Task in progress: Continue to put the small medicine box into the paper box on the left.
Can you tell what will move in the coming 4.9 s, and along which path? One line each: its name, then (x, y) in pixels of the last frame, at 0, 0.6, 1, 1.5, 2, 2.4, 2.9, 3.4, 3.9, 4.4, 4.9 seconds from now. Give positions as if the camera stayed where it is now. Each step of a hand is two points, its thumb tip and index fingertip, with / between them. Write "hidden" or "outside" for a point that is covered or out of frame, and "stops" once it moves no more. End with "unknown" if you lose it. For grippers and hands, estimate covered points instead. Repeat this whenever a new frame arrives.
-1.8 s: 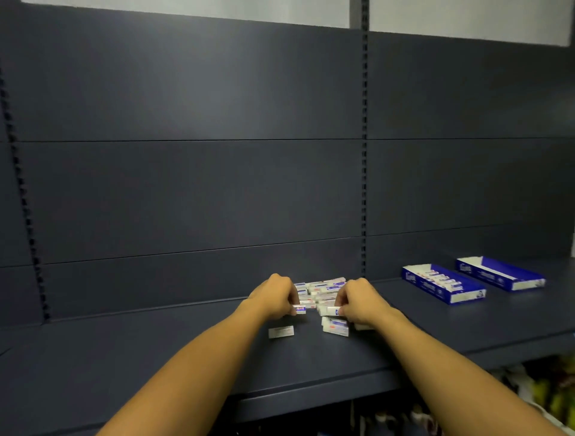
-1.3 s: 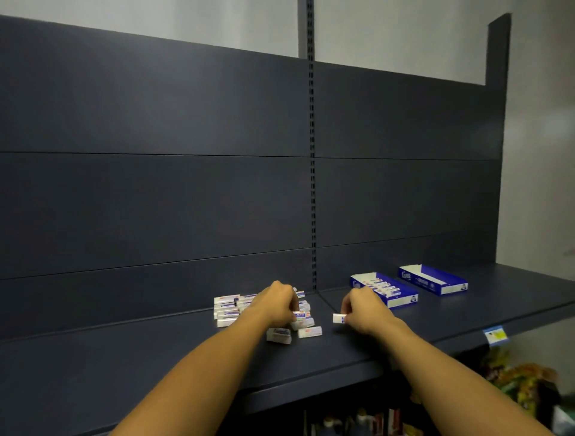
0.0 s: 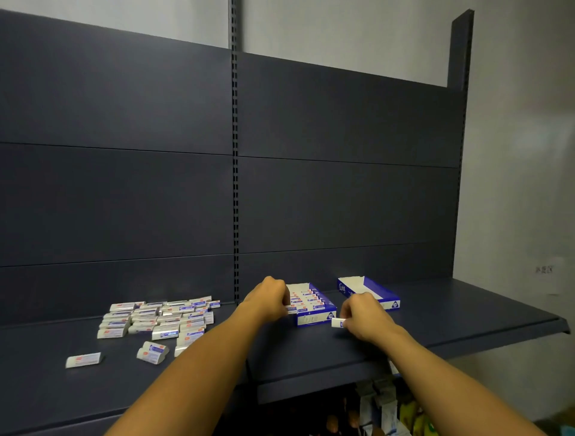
small white medicine box: (289, 308) (302, 294) (303, 291) (302, 303) (305, 310) (305, 312) (305, 311) (304, 312) (305, 312) (306, 311) hidden
small white medicine box: (340, 323) (329, 290) (320, 291) (315, 298) (318, 300) (317, 302) (317, 305) (316, 309) (316, 311) (323, 307) hidden
left hand: (286, 309)/(285, 302) (299, 294)/(299, 289) (298, 292)/(298, 287) (301, 303)/(301, 298) (302, 309)/(302, 302) (301, 310)/(302, 304) (303, 312)/(303, 305) (303, 311)/(302, 305) (303, 311)/(301, 304) (298, 303)/(303, 298) (256, 295)/(255, 298)
right hand: (346, 323)/(343, 321) (333, 289)/(329, 289) (323, 289)/(318, 287) (317, 296)/(314, 294) (317, 298)/(314, 296) (318, 300)/(313, 298) (319, 302)/(313, 301) (316, 306)/(311, 303) (317, 306)/(313, 306) (317, 296)/(315, 296) (306, 290)/(303, 290)

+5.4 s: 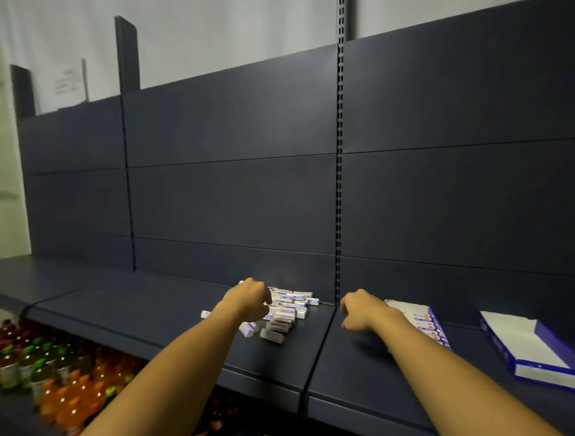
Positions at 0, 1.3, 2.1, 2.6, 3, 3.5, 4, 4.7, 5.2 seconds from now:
small white medicine box: (206, 315) (206, 315) (216, 298) (209, 295) (215, 292) (247, 308) (290, 320) (344, 342) (384, 315)
small white medicine box: (252, 326) (252, 326) (252, 326) (246, 321) (251, 311) (289, 326) (355, 356) (429, 391) (446, 344)
left hand: (263, 305)/(270, 300) (202, 307)/(211, 302) (210, 306)/(217, 295) (206, 301)/(210, 297) (212, 298)/(219, 291) (246, 313)/(251, 308) (287, 327)/(292, 320) (339, 342)/(344, 337) (381, 315)/(383, 309)
right hand: (350, 322)/(345, 315) (268, 299)/(261, 293) (246, 325)/(248, 319) (245, 329)/(251, 320) (253, 318)/(251, 310) (292, 334)/(285, 327) (356, 368)/(356, 363) (442, 401)/(432, 398) (459, 352)/(448, 345)

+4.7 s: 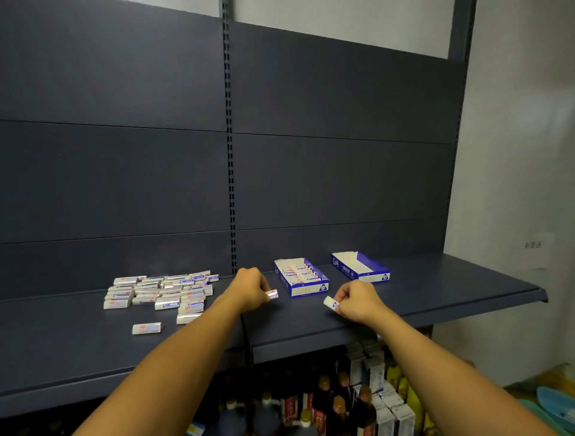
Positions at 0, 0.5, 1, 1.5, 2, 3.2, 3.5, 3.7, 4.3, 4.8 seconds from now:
small white medicine box: (270, 295) (291, 267) (297, 258) (295, 255) (299, 270) (300, 286) (299, 287) (299, 287) (300, 283) hidden
small white medicine box: (332, 305) (331, 275) (316, 258) (311, 258) (310, 260) (312, 282) (312, 283) (311, 284) (315, 279) hidden
left hand: (265, 297)/(267, 293) (289, 268)/(288, 264) (293, 259)/(295, 257) (291, 256)/(294, 253) (293, 270)/(300, 265) (297, 282)/(297, 278) (295, 283)/(297, 280) (296, 283)/(296, 279) (294, 277)/(297, 274) (250, 273)/(250, 277)
right hand: (341, 306)/(336, 307) (339, 277)/(333, 275) (319, 261)/(315, 258) (314, 260)/(311, 257) (313, 262)/(310, 258) (316, 281)/(313, 277) (316, 283)/(313, 280) (314, 283)/(310, 282) (312, 275)/(309, 274) (283, 271)/(282, 273)

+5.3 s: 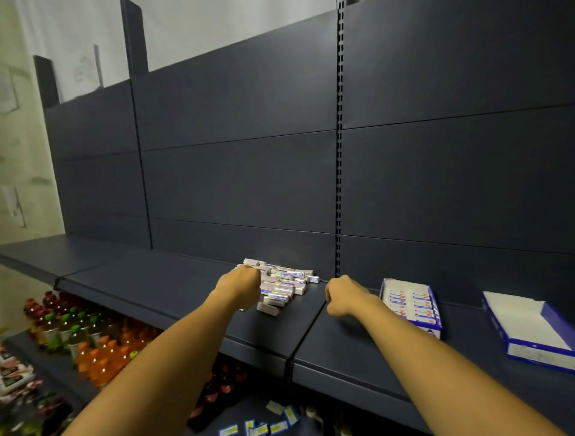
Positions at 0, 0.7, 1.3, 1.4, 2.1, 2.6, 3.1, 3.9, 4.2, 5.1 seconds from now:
small white medicine box: hidden (236, 273) (236, 273) (236, 273) (236, 273) (226, 268) (218, 264) (241, 271) (257, 277) (316, 314)
small white medicine box: hidden (254, 281) (254, 281) (254, 281) (254, 281) (254, 281) (247, 285) (271, 283) (291, 294) (380, 356)
left hand: (249, 287)/(249, 291) (194, 290)/(202, 290) (213, 268)/(218, 270) (217, 266)/(223, 267) (234, 272)/(240, 268) (225, 266)/(229, 262) (220, 264)/(225, 261) (242, 271)/(248, 268) (258, 278)/(264, 274) (314, 311)/(320, 313)
right hand: (337, 307)/(333, 303) (273, 300)/(271, 297) (271, 274)/(265, 271) (270, 275)/(265, 272) (265, 278)/(261, 279) (255, 280)/(254, 278) (247, 283)/(249, 279) (267, 283)/(269, 280) (286, 294)/(286, 293) (381, 358)/(381, 356)

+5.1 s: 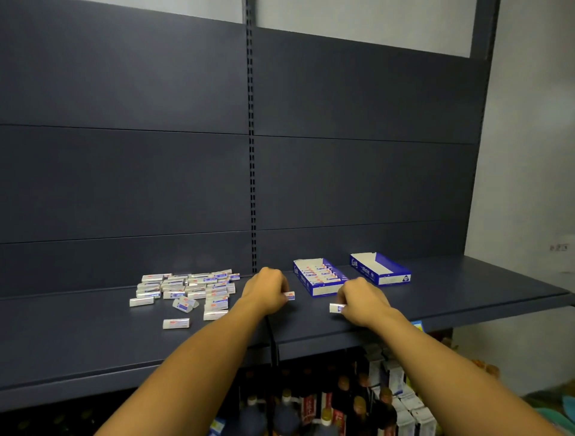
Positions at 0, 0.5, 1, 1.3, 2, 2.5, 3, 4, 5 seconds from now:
small white medicine box: (287, 296) (310, 272) (315, 265) (314, 267) (327, 279) (327, 280) (327, 281) hidden hidden
small white medicine box: (338, 308) (349, 285) (338, 268) (333, 266) (333, 275) (332, 283) (330, 285) hidden hidden
left hand: (281, 295)/(283, 296) (309, 275)/(306, 270) (313, 267)/(313, 262) (312, 267)/(313, 264) (321, 280)/(323, 278) (322, 279)/(323, 278) (321, 281)/(323, 280) (318, 280)/(322, 276) (244, 263)/(248, 262)
right hand: (346, 307)/(343, 306) (357, 284)/(353, 284) (341, 267)/(338, 263) (337, 264)/(332, 260) (338, 274)/(334, 270) (339, 280)/(335, 277) (337, 281)/(333, 280) (337, 279)/(334, 281) (297, 266)/(286, 263)

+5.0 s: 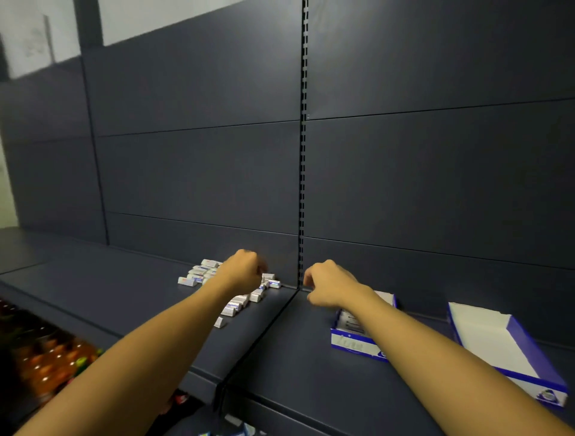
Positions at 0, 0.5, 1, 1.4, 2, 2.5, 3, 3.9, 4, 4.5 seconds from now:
small white medicine box: (186, 281) (186, 281) (186, 281) (186, 281) (186, 281) (172, 278) (163, 267) (167, 269) (168, 271) (176, 266)
left hand: (251, 272)/(265, 272) (191, 285)/(203, 280) (152, 282)/(170, 277) (158, 280)/(169, 279) (186, 280)/(186, 278) (170, 281)/(170, 274) (160, 273)/(162, 269) (165, 274)/(168, 269) (165, 275)/(169, 271) (172, 269)/(179, 265)
right hand: (315, 294)/(307, 286) (285, 299)/(282, 296) (238, 293)/(238, 288) (230, 280)/(227, 275) (228, 265)/(224, 262) (204, 268)/(197, 268) (192, 277)/(188, 276) (182, 289)/(187, 281) (182, 289)/(185, 281) (183, 278)/(190, 270)

